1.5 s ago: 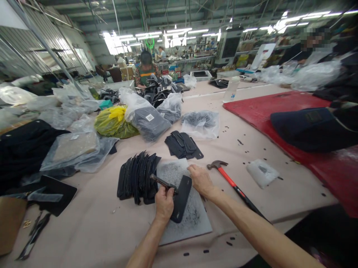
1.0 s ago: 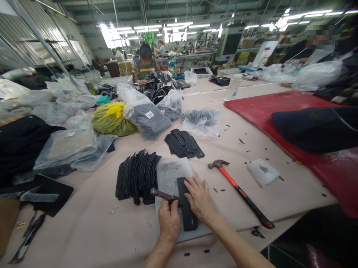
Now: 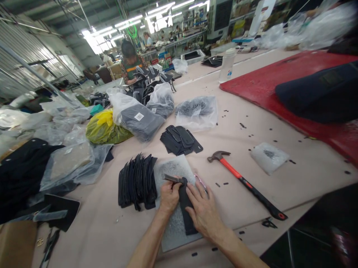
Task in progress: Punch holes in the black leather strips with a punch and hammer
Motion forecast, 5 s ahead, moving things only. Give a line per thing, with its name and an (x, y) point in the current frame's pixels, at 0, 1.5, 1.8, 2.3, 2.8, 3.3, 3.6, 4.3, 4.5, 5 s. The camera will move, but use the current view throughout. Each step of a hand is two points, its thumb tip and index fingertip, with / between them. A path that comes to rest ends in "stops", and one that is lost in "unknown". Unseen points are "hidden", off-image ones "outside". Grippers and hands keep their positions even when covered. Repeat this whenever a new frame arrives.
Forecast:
claw hammer with red and black handle: (242, 180) (242, 180) (242, 180) (241, 182) (239, 168) (238, 180) (239, 180) (240, 180) (246, 188) (246, 188)
metal hole punch: (175, 179) (180, 180) (180, 180) (181, 178) (182, 177) (181, 176) (181, 176) (180, 179) (180, 179) (169, 179)
right hand: (191, 205)/(185, 189) (194, 208)/(186, 190) (202, 200)/(197, 187) (244, 190)/(245, 190) (231, 173)/(233, 182) (226, 195)/(234, 200) unknown

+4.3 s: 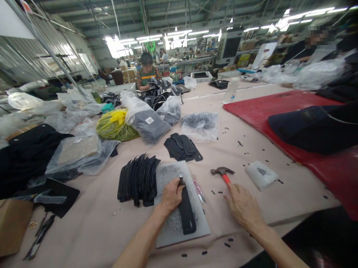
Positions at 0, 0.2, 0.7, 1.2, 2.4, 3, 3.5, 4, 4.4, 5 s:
claw hammer with red and black handle: (233, 191) (238, 199) (238, 199) (238, 199) (238, 199) (238, 199) (238, 199) (238, 202) (241, 181) (231, 203)
metal hole punch: (181, 181) (181, 181) (171, 180) (171, 185) (176, 194) (178, 193) (180, 193) (184, 192) stops
black leather strip: (186, 209) (186, 208) (186, 208) (182, 187) (182, 182) (182, 181) (181, 182) (179, 184) stops
left hand: (181, 186)/(182, 187) (183, 186)/(182, 189) (176, 185)/(178, 186) (178, 190)/(180, 189) (182, 197)/(185, 193) (182, 196)/(185, 193) (182, 197)/(185, 193) (183, 198)/(186, 197) stops
right hand: (226, 195)/(227, 188) (189, 223)/(185, 198) (190, 241)/(183, 202) (184, 209)/(183, 182) (189, 204)/(187, 187) (188, 203)/(186, 187) (187, 204)/(185, 189) (237, 204)/(240, 204) (234, 189)/(232, 195) (226, 212)/(235, 219)

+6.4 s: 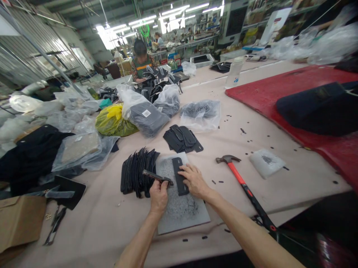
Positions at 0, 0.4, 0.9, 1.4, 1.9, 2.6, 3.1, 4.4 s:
metal hole punch: (157, 177) (164, 184) (172, 171) (174, 171) (173, 172) (163, 183) (171, 184) (156, 183)
black leather strip: (180, 176) (181, 176) (179, 177) (180, 177) (180, 177) (179, 173) (172, 141) hidden
left hand: (166, 181)/(167, 181) (169, 187)/(172, 185) (176, 175)/(178, 174) (176, 176)/(179, 174) (176, 176)/(179, 173) (168, 185)/(172, 182) (172, 192)/(174, 187) (163, 184)/(165, 182)
right hand: (188, 181)/(179, 173) (184, 181)/(184, 168) (188, 190)/(184, 187) (203, 202)/(201, 204) (248, 229)/(247, 229) (191, 182)/(192, 178) (176, 143)/(180, 143) (202, 164)/(204, 161)

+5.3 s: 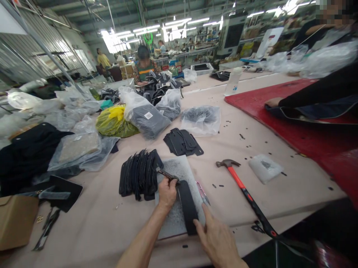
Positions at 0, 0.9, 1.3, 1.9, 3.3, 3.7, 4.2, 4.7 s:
claw hammer with red and black handle: (243, 189) (243, 189) (243, 189) (243, 189) (236, 171) (263, 158) (237, 183) (240, 187)
metal hole punch: (167, 174) (174, 181) (176, 181) (178, 180) (185, 178) (184, 177) (183, 180) (168, 167)
left hand: (175, 179)/(176, 180) (180, 184)/(182, 182) (181, 183)/(183, 181) (182, 183)/(185, 181) (182, 186)/(186, 184) (182, 185)/(185, 185) (182, 185)/(184, 185) (174, 173)/(177, 175)
right hand: (200, 219)/(201, 203) (183, 214)/(183, 196) (183, 215)/(183, 196) (182, 215)/(183, 196) (230, 186)/(238, 191) (243, 176)/(244, 183) (236, 183)/(238, 190) (189, 232)/(182, 206)

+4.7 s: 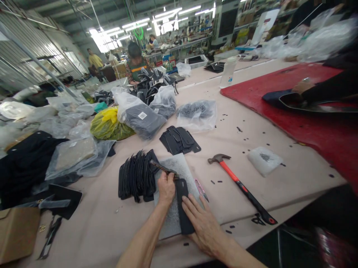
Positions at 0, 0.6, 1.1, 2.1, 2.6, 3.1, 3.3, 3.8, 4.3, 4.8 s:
claw hammer with red and black handle: (238, 182) (238, 182) (238, 182) (238, 182) (238, 182) (238, 182) (238, 182) (234, 191) (219, 184) (272, 145)
metal hole punch: (164, 168) (163, 181) (166, 179) (167, 186) (170, 187) (175, 186) (176, 186) (179, 186) stops
black leather strip: (185, 206) (182, 193) (178, 179) stops
left hand: (171, 175)/(173, 176) (172, 185)/(174, 183) (173, 184)/(176, 183) (176, 189)/(178, 186) (177, 189)/(180, 186) (179, 190)/(182, 186) (179, 190)/(183, 186) (178, 192)/(182, 191) stops
right hand: (188, 233)/(180, 207) (181, 191)/(176, 175) (184, 197)/(180, 180) (188, 196)/(184, 189) (189, 196)/(185, 180) (189, 197)/(184, 181) (205, 185)/(204, 174) (221, 181)/(224, 183) (205, 194)/(216, 202) (220, 182)/(221, 187)

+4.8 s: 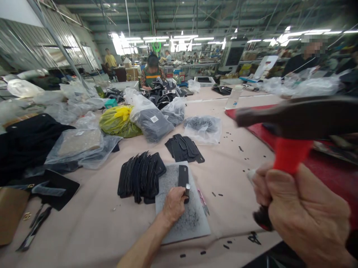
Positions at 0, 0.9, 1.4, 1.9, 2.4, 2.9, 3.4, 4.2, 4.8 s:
claw hammer with red and black handle: (285, 164) (237, 192) stops
metal hole punch: (187, 191) (176, 187) (170, 184) (170, 189) (172, 189) (171, 187) (170, 188) (179, 178) (179, 183)
black leather strip: (183, 182) (184, 183) (185, 184) (193, 176) (188, 145) hidden hidden hidden hidden
black leather strip: hidden hidden hidden hidden hidden (156, 167) (165, 165) (192, 213) (190, 212)

